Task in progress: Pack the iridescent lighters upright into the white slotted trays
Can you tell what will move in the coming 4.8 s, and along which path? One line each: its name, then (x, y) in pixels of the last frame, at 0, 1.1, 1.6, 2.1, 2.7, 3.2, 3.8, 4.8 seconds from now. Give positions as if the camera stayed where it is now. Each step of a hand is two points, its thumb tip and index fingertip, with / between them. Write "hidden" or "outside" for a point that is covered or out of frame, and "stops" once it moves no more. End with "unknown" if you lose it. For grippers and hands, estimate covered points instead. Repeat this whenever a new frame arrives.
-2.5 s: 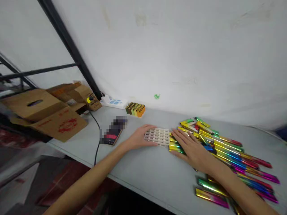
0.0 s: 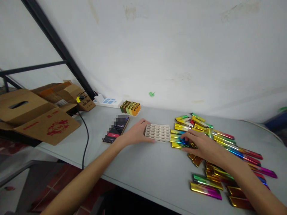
white slotted tray: (157, 133) (164, 134) stops
blue-gold iridescent lighter: (182, 142) (193, 141) (196, 133) (196, 132) (182, 135) (181, 137) (180, 134) (187, 135)
left hand: (155, 143)/(153, 129) (163, 146)/(159, 129) (161, 147)/(159, 130) (163, 144)/(157, 127) (161, 145)/(158, 127) (158, 145)/(159, 125) stops
right hand: (183, 148)/(182, 141) (185, 143)/(188, 144) (190, 133)/(188, 131) (192, 125)/(190, 131) (176, 145)/(176, 128) (174, 144)/(172, 127) (172, 141)/(174, 125) (183, 128)/(187, 141)

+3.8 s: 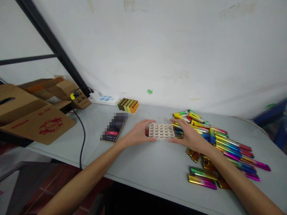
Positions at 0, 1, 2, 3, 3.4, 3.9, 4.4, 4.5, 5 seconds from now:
blue-gold iridescent lighter: (178, 130) (185, 131) (154, 119) stops
blue-gold iridescent lighter: hidden hidden hidden (181, 128) (180, 128) (182, 118) (180, 122) (179, 122) (182, 125)
right hand: (170, 137)/(171, 121) (181, 124)/(184, 136) (153, 118)/(156, 115) (178, 121)/(177, 122) (184, 131)/(184, 130) (186, 117)/(185, 116) (180, 116)/(177, 117) (178, 117)/(175, 121) (172, 122)/(179, 133)

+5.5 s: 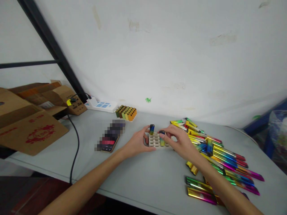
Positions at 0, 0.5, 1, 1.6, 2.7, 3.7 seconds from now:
blue-gold iridescent lighter: (162, 138) (154, 132) stops
blue-gold iridescent lighter: hidden hidden hidden (182, 143) (177, 130) (179, 133)
right hand: (161, 134)/(159, 134) (156, 131)/(156, 131) (155, 132)/(158, 131) (185, 145)/(184, 143) (176, 126)/(172, 125) (171, 128)/(174, 137)

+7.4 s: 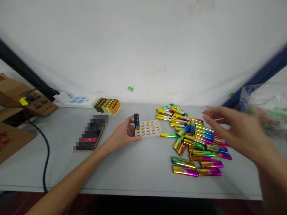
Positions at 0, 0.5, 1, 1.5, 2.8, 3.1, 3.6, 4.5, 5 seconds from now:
white slotted tray: (148, 128) (148, 129) (148, 129) (148, 129) (147, 131) (143, 133) (149, 128) stops
blue-gold iridescent lighter: (192, 127) (189, 130) (182, 110) (161, 120) (140, 128) (138, 129) (137, 127) stops
blue-gold iridescent lighter: hidden hidden hidden hidden hidden hidden hidden (175, 119) (163, 122)
right hand: (201, 123)/(199, 119) (190, 131)/(184, 128) (187, 102)/(181, 107) (162, 111)/(159, 123) (140, 124)/(141, 125) (136, 129)/(140, 129) (158, 126)/(157, 125) (172, 119)/(169, 120) (156, 116)/(159, 123)

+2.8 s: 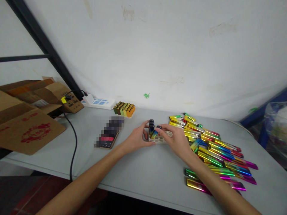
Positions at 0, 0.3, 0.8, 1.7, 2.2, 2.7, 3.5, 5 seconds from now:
blue-gold iridescent lighter: hidden hidden hidden (190, 129) (178, 130) (178, 132) (163, 131) (152, 136)
right hand: (156, 129)/(155, 130) (150, 133)/(153, 134) (172, 133)/(170, 133) (187, 128)/(183, 129) (173, 124)/(174, 130) (175, 123)/(176, 137) (162, 132)/(161, 129) (203, 144)/(201, 142)

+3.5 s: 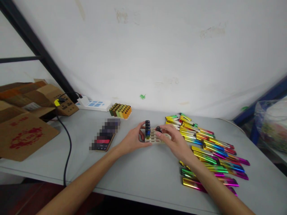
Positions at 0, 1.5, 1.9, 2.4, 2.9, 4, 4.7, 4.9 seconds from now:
blue-gold iridescent lighter: (158, 132) (148, 137) stops
blue-gold iridescent lighter: hidden (198, 141) (190, 127) (167, 129) (170, 136) (155, 125) (154, 126) (153, 127)
right hand: (158, 132)/(157, 130) (198, 143)/(196, 141) (192, 127)/(190, 126) (165, 127)/(164, 130) (168, 127)/(169, 141) (154, 124)/(155, 122) (154, 131)/(152, 128) (161, 133)/(159, 126)

